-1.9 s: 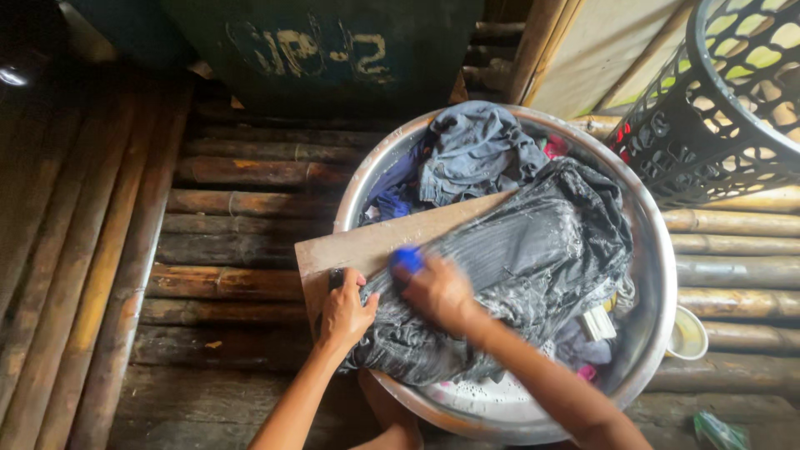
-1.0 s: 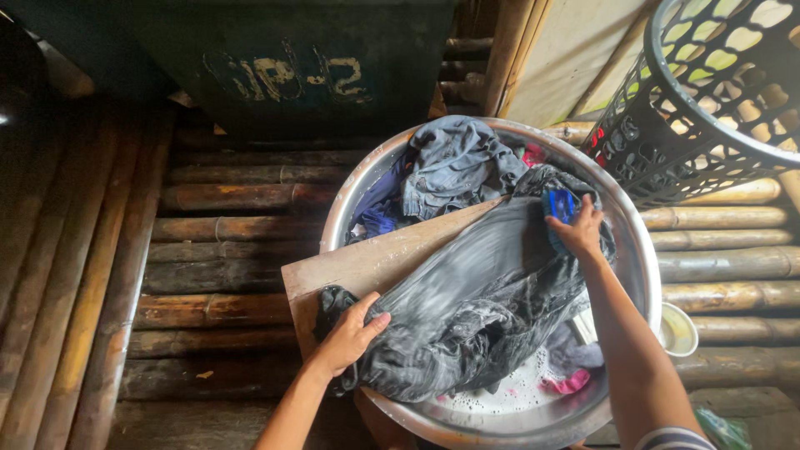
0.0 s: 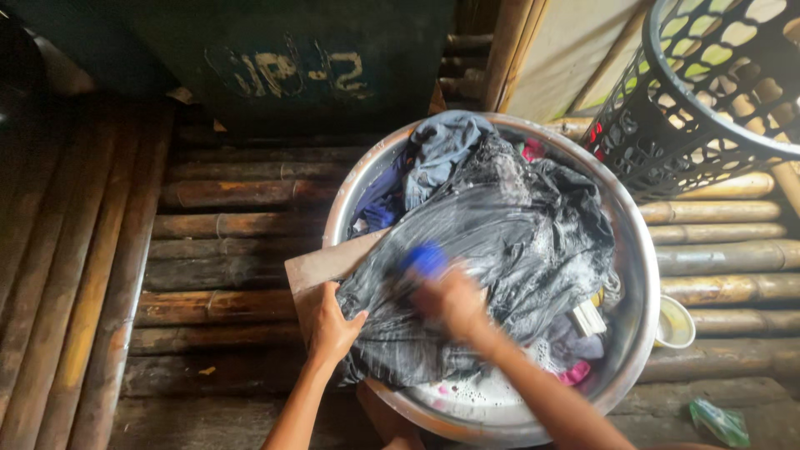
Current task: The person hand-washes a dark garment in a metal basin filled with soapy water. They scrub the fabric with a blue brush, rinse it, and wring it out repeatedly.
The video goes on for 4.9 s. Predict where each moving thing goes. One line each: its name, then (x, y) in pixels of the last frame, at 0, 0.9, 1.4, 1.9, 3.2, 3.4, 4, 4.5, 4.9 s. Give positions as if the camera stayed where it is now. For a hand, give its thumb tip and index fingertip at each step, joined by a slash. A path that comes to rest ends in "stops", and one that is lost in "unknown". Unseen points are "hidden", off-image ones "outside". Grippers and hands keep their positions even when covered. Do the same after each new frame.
blue scrub brush: (425, 261) (551, 216) (528, 239) (404, 298) (574, 216) (574, 216) (567, 208) (449, 264) (401, 289)
dark gray garment: (481, 256) (471, 261) (468, 260) (485, 270) (461, 283) (464, 281) (463, 278) (481, 259) (485, 260)
left hand: (364, 308)/(338, 282) (375, 300)/(350, 271) (387, 270)/(383, 275) (358, 326)/(352, 319) (359, 331)/(349, 324) (359, 331)/(349, 324) (372, 325)/(350, 312) (365, 307)/(356, 303) (364, 310)/(355, 308)
right hand: (447, 275)/(440, 265) (540, 217)/(561, 195) (531, 243)/(528, 249) (452, 288)/(440, 269) (521, 247)/(519, 237) (519, 248)/(522, 243) (555, 225)/(585, 204) (484, 286)/(466, 279) (439, 283)/(433, 260)

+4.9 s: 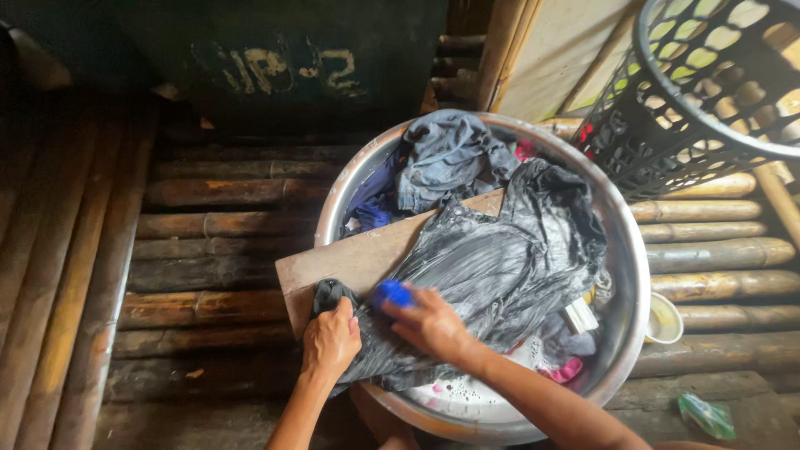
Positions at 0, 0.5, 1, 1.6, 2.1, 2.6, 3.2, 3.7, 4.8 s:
blue scrub brush: (394, 296) (368, 295) (390, 303) (441, 207) (588, 127) (514, 387) (419, 301) (406, 306) (533, 246)
dark gray garment: (481, 269) (479, 277) (479, 269) (462, 290) (465, 230) (473, 269) (484, 258) (479, 251) (466, 274)
left hand: (357, 318)/(348, 316) (355, 324)/(347, 319) (355, 322)/(347, 319) (365, 361)/(355, 337) (356, 289)/(358, 291) (387, 337)/(398, 335) (385, 326)/(393, 319) (385, 334)/(394, 328) (383, 321)/(397, 309)
right hand: (433, 290)/(428, 267) (415, 283)/(401, 268) (417, 311)/(409, 292) (453, 211)/(462, 190) (596, 148)/(578, 125) (529, 389)/(508, 369) (450, 306)/(443, 279) (438, 321)/(430, 301) (531, 253)/(550, 258)

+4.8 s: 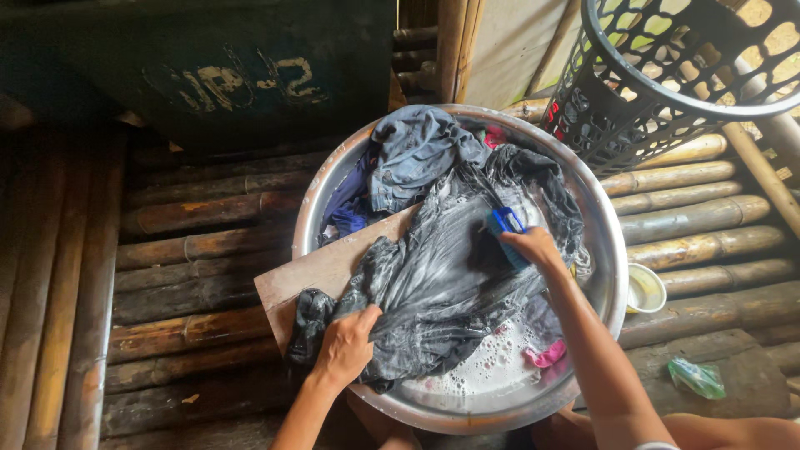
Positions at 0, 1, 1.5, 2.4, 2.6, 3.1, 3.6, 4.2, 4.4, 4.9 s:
blue scrub brush: (509, 233) (395, 289) (403, 292) (521, 165) (615, 70) (610, 69) (660, 28) (476, 367) (484, 353) (519, 225)
dark gray garment: (444, 269) (460, 253) (460, 259) (442, 307) (469, 262) (443, 232) (430, 67) (415, 233) (416, 237) (409, 241)
left hand: (364, 327)/(375, 314) (403, 349)/(372, 314) (404, 351)/(374, 315) (387, 296)/(374, 261) (364, 334)/(348, 299) (365, 169)/(359, 159) (197, 45)/(195, 30) (346, 348)/(367, 330) (347, 350)/(363, 332) (351, 356)/(354, 350)
right hand: (508, 240)/(527, 242) (431, 296)/(416, 277) (439, 298)/(425, 280) (519, 191)/(522, 138) (601, 86)/(610, 38) (603, 82)/(620, 61) (650, 60)/(661, 13) (486, 379)/(463, 352) (491, 359)/(454, 331) (490, 245)/(492, 235)

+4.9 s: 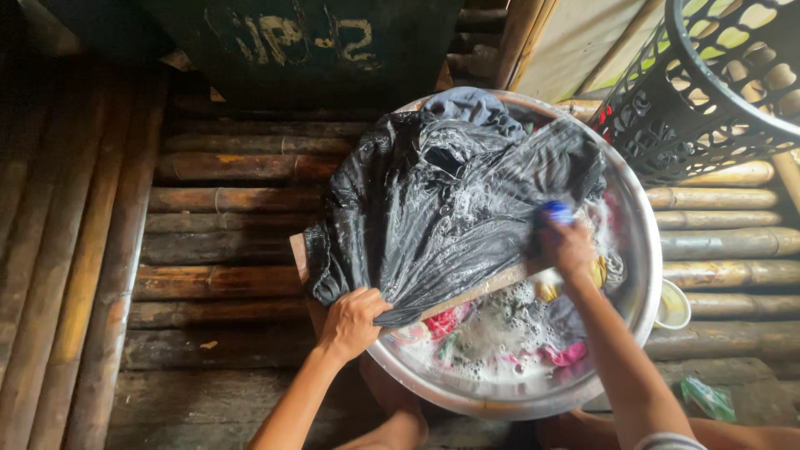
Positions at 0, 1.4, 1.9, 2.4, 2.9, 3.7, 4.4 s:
blue scrub brush: (556, 217) (583, 211) (441, 246) (408, 250) (419, 273) (524, 298) (578, 261)
dark gray garment: (452, 215) (459, 210) (456, 225) (460, 228) (458, 231) (460, 240) (455, 229)
wooden washing board: (481, 290) (481, 290) (481, 290) (481, 290) (481, 290) (329, 340) (350, 342)
left hand: (382, 317)/(386, 311) (374, 299)/(389, 285) (375, 332)/(380, 319) (376, 340)/(383, 324) (376, 340)/(385, 323) (334, 288)/(305, 280) (348, 284)/(340, 286)
right hand: (524, 234)/(527, 224) (574, 214)/(602, 206) (453, 274)/(445, 252) (438, 270)/(433, 252) (439, 280)/(434, 261) (535, 291)/(530, 290) (598, 252)/(587, 245)

